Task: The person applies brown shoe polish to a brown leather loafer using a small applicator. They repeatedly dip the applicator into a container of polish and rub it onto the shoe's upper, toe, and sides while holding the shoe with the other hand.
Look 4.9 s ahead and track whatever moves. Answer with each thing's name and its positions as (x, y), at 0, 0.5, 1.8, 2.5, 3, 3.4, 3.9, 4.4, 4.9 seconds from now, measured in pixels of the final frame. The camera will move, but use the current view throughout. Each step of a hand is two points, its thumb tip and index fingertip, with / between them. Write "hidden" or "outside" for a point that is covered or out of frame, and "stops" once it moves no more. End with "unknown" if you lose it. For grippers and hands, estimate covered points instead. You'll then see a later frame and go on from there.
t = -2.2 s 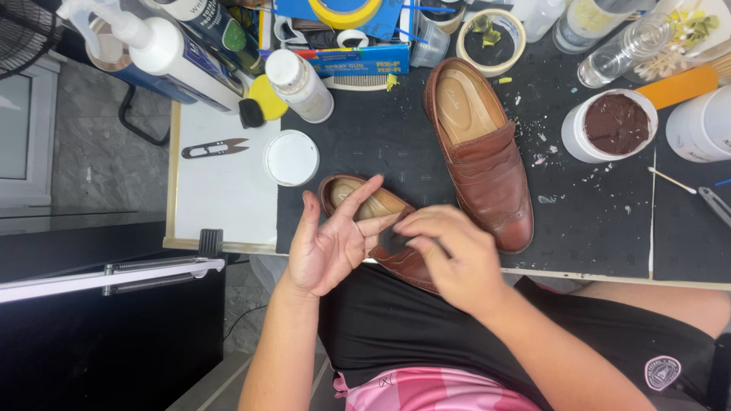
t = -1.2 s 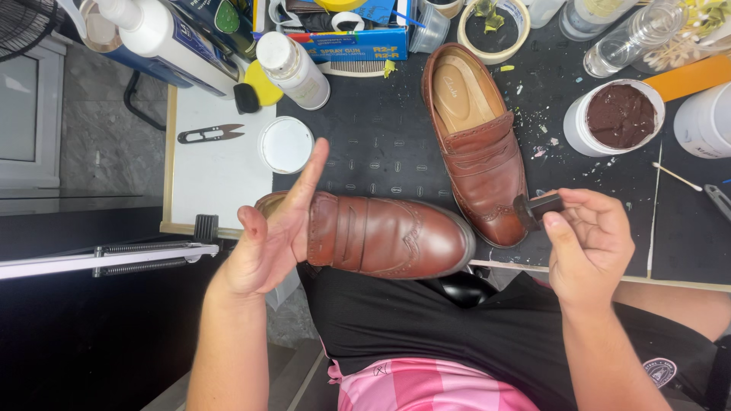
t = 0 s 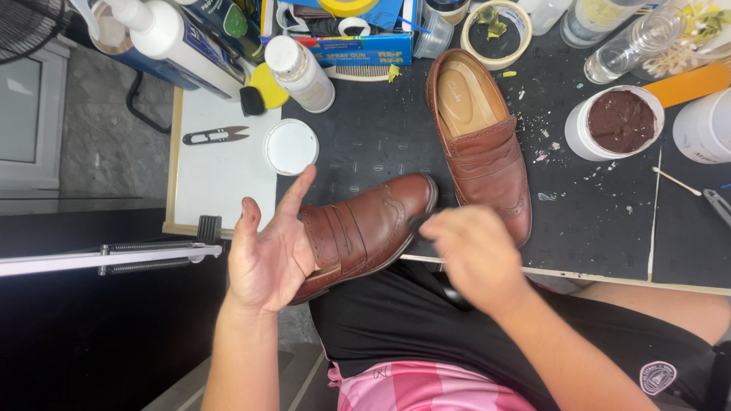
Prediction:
brown leather loafer: (348, 236) (351, 235) (355, 226) (355, 219) (361, 215) (360, 213) (358, 214) (358, 212) (357, 208)
small black polish applicator: (420, 229) (403, 246) (419, 226) (435, 223) (425, 204) (414, 215) (402, 232) (416, 209) (420, 200)
left hand: (236, 197)/(319, 171) (233, 185)/(320, 169) (316, 207)/(309, 167) (330, 198)/(336, 171) (334, 201)/(363, 200) (338, 181)/(373, 190) (333, 175)/(374, 186) stops
right hand: (439, 232)/(433, 224) (423, 257)/(410, 249) (418, 236)/(418, 216) (432, 229)/(440, 219) (423, 210)/(431, 195) (411, 223)/(417, 210) (396, 236)/(409, 230) (407, 209)/(423, 211) (407, 203)/(428, 210)

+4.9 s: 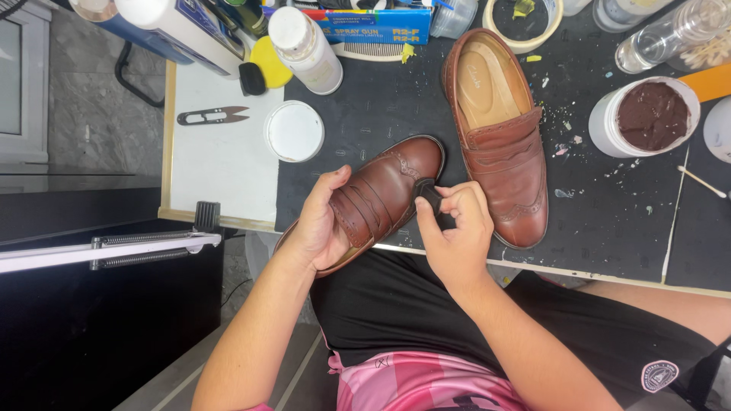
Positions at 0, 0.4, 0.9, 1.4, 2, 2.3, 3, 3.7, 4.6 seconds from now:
brown leather loafer: (365, 203) (367, 215) (388, 244) (418, 240) (382, 258) (399, 276) (620, 215) outside hidden
small black polish applicator: (432, 198) (442, 210) (575, 248) (595, 251) (444, 336) (494, 323) (665, 278) outside (628, 247)
left hand: (340, 166)/(381, 176) (339, 176)/(388, 191) (437, 264)/(390, 256) (368, 166)/(375, 158) (280, 162)/(347, 151) (259, 195)/(328, 179) (459, 253)/(462, 198) (568, 295)/(585, 237) unknown
right hand: (418, 199)/(440, 208) (434, 215)/(451, 217) (572, 249)/(592, 253) (598, 250)/(616, 242) (428, 345)/(415, 293) (435, 365)/(459, 278) outside/(653, 221) outside (615, 232)/(614, 220)

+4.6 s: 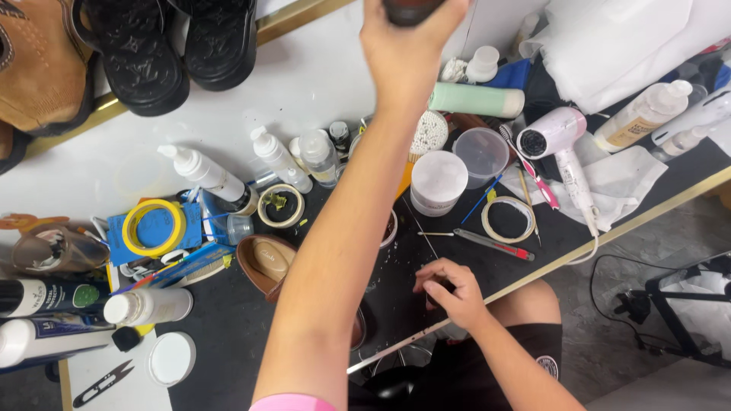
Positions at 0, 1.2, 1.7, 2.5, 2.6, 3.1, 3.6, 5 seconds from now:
brown leather loafer: (280, 276) (280, 276) (333, 277) (311, 348) (314, 346) (320, 335) (297, 326) (301, 319)
small black polish applicator: (440, 289) (480, 275) (455, 286) (415, 305) (415, 306) (434, 282) (414, 225) (387, 212)
left hand: (461, 1)/outside (333, 195)/(338, 179) (339, 286)/(323, 267) (308, 382)/(309, 370) (315, 376)/(310, 368) (320, 346)/(328, 322) (315, 383)/(253, 338) (319, 361)/(271, 294)
right hand: (425, 285)/(420, 278) (470, 268)/(465, 260) (420, 339)/(424, 308) (402, 302)/(399, 285) (406, 305)/(405, 290) (432, 295)/(432, 268) (410, 241)/(420, 210) (387, 229)/(390, 199)

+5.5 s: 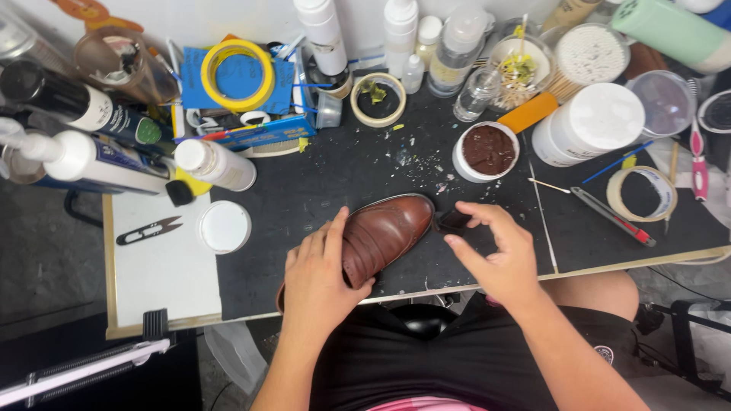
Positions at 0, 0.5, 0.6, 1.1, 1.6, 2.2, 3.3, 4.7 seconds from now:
small black polish applicator: (453, 220) (426, 222) (411, 235) (420, 234) (439, 220) (440, 221) (412, 225) (420, 210)
left hand: (370, 283)/(342, 207) (373, 283)/(340, 206) (371, 282)/(339, 206) (373, 284)/(338, 206) (373, 287)/(337, 207) (375, 285)/(338, 207) (375, 282)/(337, 204) (359, 274)/(327, 188)
right hand: (450, 239)/(463, 203) (422, 232)/(429, 214) (412, 244)/(418, 225) (419, 239)/(427, 222) (426, 234)/(438, 220) (427, 235)/(438, 222) (409, 229)/(412, 204) (430, 215)/(426, 206)

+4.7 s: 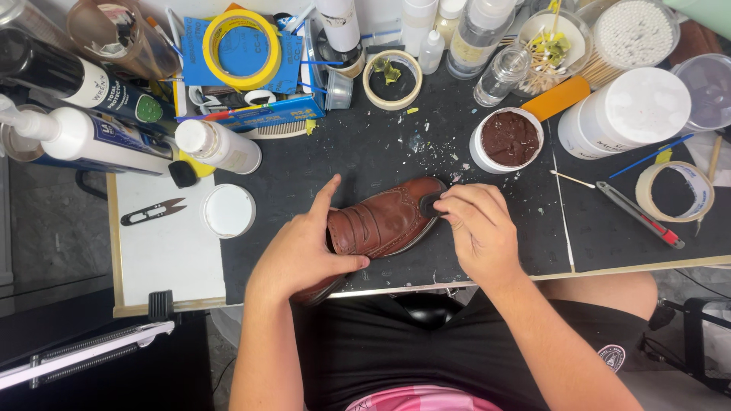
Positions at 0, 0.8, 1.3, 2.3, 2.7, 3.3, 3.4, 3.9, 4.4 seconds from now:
brown leather loafer: (365, 234) (367, 233) (369, 238) (369, 246) (367, 245) (371, 240) (373, 238) (375, 251) (369, 216)
small black polish applicator: (432, 205) (419, 210) (385, 228) (416, 248) (520, 130) (521, 138) (520, 150) (517, 189) (458, 184)
left hand: (363, 269)/(334, 176) (369, 262)/(335, 178) (376, 271)/(339, 181) (369, 284)/(364, 189) (367, 280)/(363, 189) (374, 282)/(346, 182) (376, 283)/(342, 190) (342, 313)/(310, 233) (327, 272)/(281, 211)
right hand: (442, 211)/(439, 202) (436, 225)/(422, 215) (400, 228)/(390, 214) (434, 249)/(420, 239) (513, 135)/(519, 118) (519, 143)/(525, 129) (518, 157)/(525, 139) (533, 190)/(529, 172) (475, 190)/(469, 183)

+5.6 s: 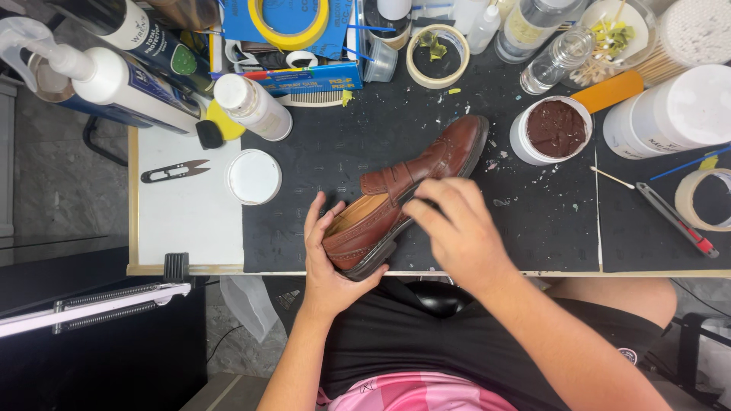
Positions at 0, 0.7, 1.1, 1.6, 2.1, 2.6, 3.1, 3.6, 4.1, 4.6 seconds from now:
brown leather loafer: (405, 194) (413, 184) (405, 181) (409, 175) (418, 178) (430, 179) (412, 196) (402, 202) (414, 200) (407, 206)
small black polish applicator: (411, 201) (367, 237) (387, 208) (355, 241) (350, 265) (406, 228) (452, 183) (411, 212) (451, 175) (472, 212)
left hand: (391, 266)/(328, 210) (402, 258)/(317, 211) (396, 254)/(300, 221) (398, 255)/(296, 231) (399, 252)/(301, 233) (428, 248)/(322, 227) (406, 262)/(307, 230) (388, 271)/(289, 224) (398, 268)/(301, 225) (397, 281)/(371, 271)
right hand: (427, 221)/(410, 205) (377, 252)/(370, 234) (389, 224)/(390, 207) (368, 254)/(360, 236) (369, 275)/(357, 261) (424, 227)/(413, 222) (457, 183)/(458, 175) (424, 222)/(414, 217) (459, 176)/(456, 173) (470, 217)/(475, 205)

